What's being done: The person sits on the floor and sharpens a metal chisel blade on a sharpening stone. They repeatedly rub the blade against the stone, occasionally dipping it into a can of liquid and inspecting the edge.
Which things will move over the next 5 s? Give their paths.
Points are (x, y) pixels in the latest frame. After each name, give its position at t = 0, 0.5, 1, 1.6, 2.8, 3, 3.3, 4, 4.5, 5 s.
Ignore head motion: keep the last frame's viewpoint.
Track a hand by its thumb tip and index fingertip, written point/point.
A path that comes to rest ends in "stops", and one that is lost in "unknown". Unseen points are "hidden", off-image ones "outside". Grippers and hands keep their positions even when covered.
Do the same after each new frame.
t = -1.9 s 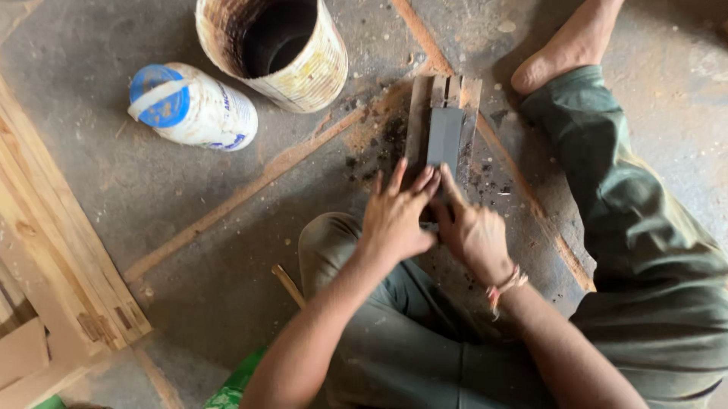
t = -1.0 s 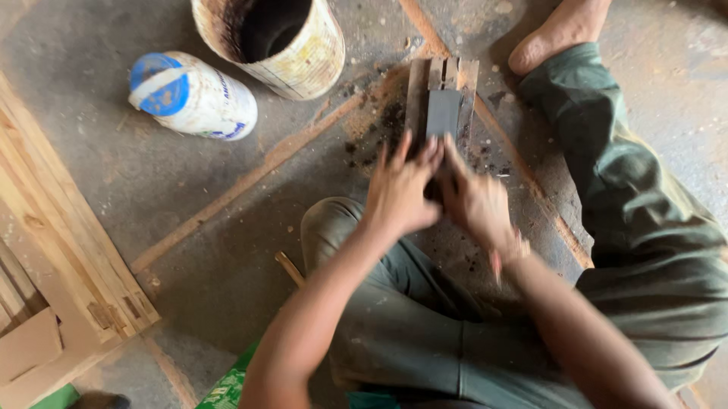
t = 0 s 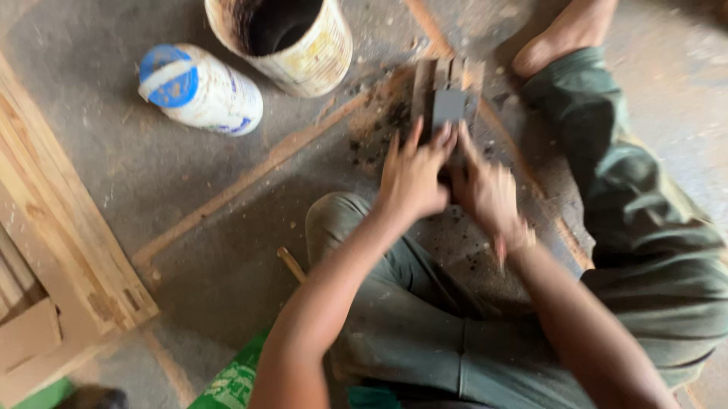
wide metal chisel with wooden handle: (469, 174) (479, 156) (483, 156) (525, 173) (525, 224) (511, 231) (503, 236) (473, 214) (481, 215) (472, 209)
left hand: (440, 192)/(454, 127) (452, 187)/(462, 115) (457, 170)/(466, 104) (476, 133)/(465, 71) (478, 154)/(470, 138) (485, 173)/(479, 138) (480, 176)/(470, 138) (454, 168)/(439, 142) (462, 165)/(447, 140) (453, 165)/(439, 143)
right hand: (448, 164)/(466, 120) (460, 145)/(473, 104) (460, 141)/(470, 101) (491, 122)/(554, 76) (536, 178)/(501, 187) (531, 185)/(477, 196) (552, 184)/(475, 193) (576, 194)/(636, 149) (584, 244)/(658, 229) (456, 246)/(483, 235)

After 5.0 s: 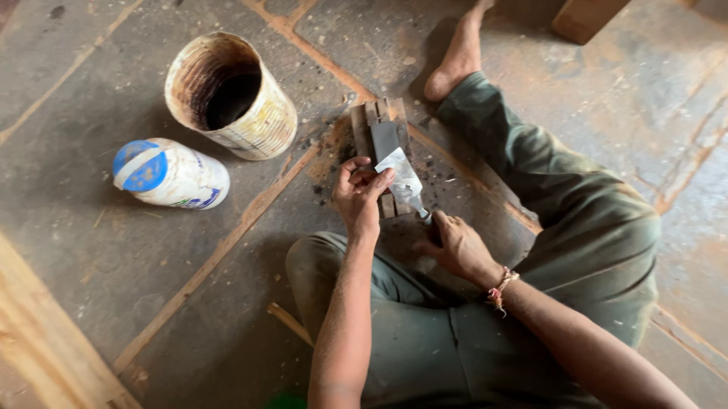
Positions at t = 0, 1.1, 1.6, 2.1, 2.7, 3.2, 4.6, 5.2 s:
wide metal chisel with wooden handle: (417, 206) (430, 205) (434, 207) (440, 204) (434, 183) (440, 184) (446, 195) (460, 212)
left hand: (387, 172)/(370, 161) (370, 159)/(365, 158) (376, 169)/(364, 159) (356, 160)/(349, 154) (227, 110)/(225, 99) (233, 75)/(234, 65) (458, 183)/(440, 193) (469, 196)/(445, 207)
right hand: (419, 245)/(438, 228) (456, 234)/(457, 215) (456, 233)/(458, 214) (456, 233)/(457, 208) (448, 216)/(456, 206) (452, 214)/(461, 208) (464, 218)/(458, 202) (491, 230)/(473, 221)

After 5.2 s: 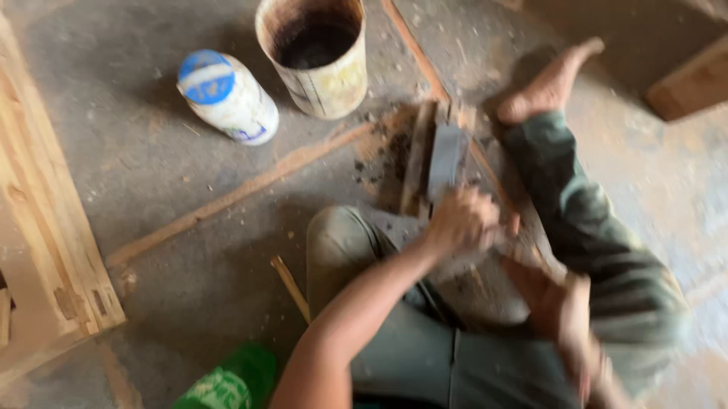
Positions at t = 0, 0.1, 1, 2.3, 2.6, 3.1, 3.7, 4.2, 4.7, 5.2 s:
wide metal chisel with wooden handle: (495, 243) (488, 256) (494, 213) (493, 221) (498, 213) (495, 213) (481, 254) (489, 236) (498, 211) (496, 208)
left hand: (513, 231)/(479, 232) (505, 239)/(476, 243) (513, 191)/(480, 201) (507, 200)/(476, 212) (514, 193)/(482, 203) (511, 190)/(480, 204) (501, 229)/(468, 241) (506, 211)/(476, 220) (509, 188)/(483, 203) (510, 184)/(483, 196)
right hand: (520, 273)/(506, 258) (512, 279)/(510, 268) (503, 241)/(506, 228) (508, 251)/(517, 248) (509, 249)/(515, 238) (503, 242)/(517, 242) (488, 287)/(498, 279) (499, 267)/(506, 258) (512, 242)/(520, 231) (504, 239)/(508, 233)

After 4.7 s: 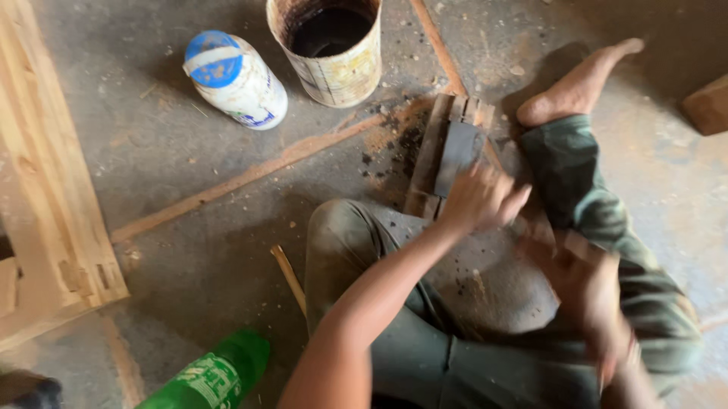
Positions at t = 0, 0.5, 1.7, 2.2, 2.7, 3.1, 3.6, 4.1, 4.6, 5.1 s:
wide metal chisel with wooden handle: (514, 218) (513, 216) (493, 244) (520, 201) (492, 220) (487, 221) (480, 225) (481, 224) (485, 222) (511, 214)
left hand: (528, 196)/(499, 207) (531, 191)/(500, 200) (516, 210)/(488, 225) (473, 153)/(452, 136) (445, 156)/(423, 133) (438, 152)/(425, 138) (441, 153)/(429, 142) (441, 153)/(429, 142) (440, 154)/(428, 140) (452, 171)/(464, 165)
right hand: (526, 252)/(535, 242) (518, 249)/(522, 243) (508, 268)/(522, 256) (536, 242)/(556, 234) (510, 268)/(532, 259) (506, 269)/(526, 257) (503, 271)/(525, 259) (503, 271)/(524, 258) (504, 267)/(527, 257) (520, 271)/(516, 258)

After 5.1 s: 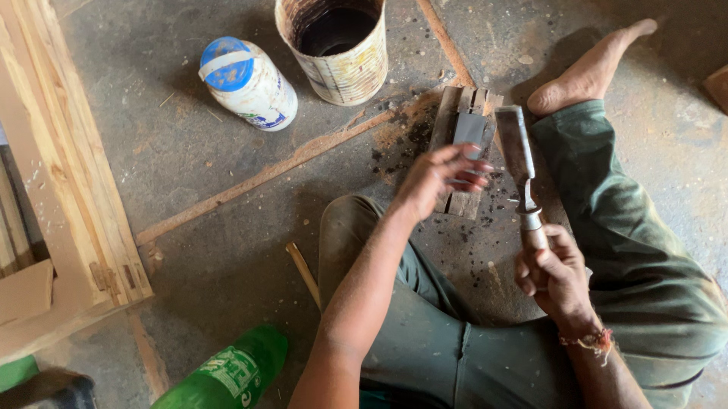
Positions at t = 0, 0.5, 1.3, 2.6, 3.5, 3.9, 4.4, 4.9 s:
wide metal chisel with wooden handle: (526, 195) (507, 206) (495, 199) (497, 201) (487, 225) (497, 181) (516, 160) (535, 165)
left hand: (465, 155)/(476, 150) (491, 183)/(485, 180) (474, 218)/(473, 157) (463, 209)/(474, 167) (463, 227)/(469, 181) (457, 180)/(486, 133) (490, 143)/(502, 89) (496, 199)/(492, 153)
right hand: (537, 250)/(533, 238) (485, 200)/(514, 167) (479, 186)/(488, 156) (475, 199)/(492, 158) (473, 210)/(484, 176) (478, 168)/(491, 128) (488, 132)/(514, 105) (513, 153)/(518, 147)

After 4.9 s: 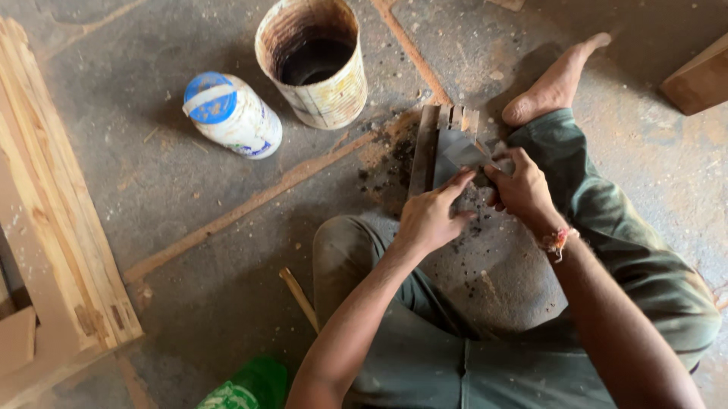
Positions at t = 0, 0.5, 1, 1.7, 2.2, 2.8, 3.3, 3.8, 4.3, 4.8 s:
wide metal chisel with wooden handle: (511, 178) (520, 191) (517, 178) (514, 229) (523, 177) (495, 201) (493, 190) (495, 176) (508, 175) (520, 180)
left hand: (477, 213)/(470, 170) (489, 227)/(471, 172) (500, 203)/(487, 160) (493, 261)/(469, 200) (488, 205)/(486, 163) (470, 218)/(455, 162) (451, 191)/(463, 147) (452, 184)/(463, 141) (462, 158)/(484, 117) (486, 229)/(479, 173)
right hand: (489, 168)/(494, 161) (479, 183)/(484, 172) (494, 161)/(490, 156) (487, 214)/(482, 202) (499, 160)/(504, 158) (468, 195)/(471, 169) (469, 181)/(478, 143) (475, 166)/(479, 135) (473, 147)/(493, 113) (499, 163)/(495, 171)

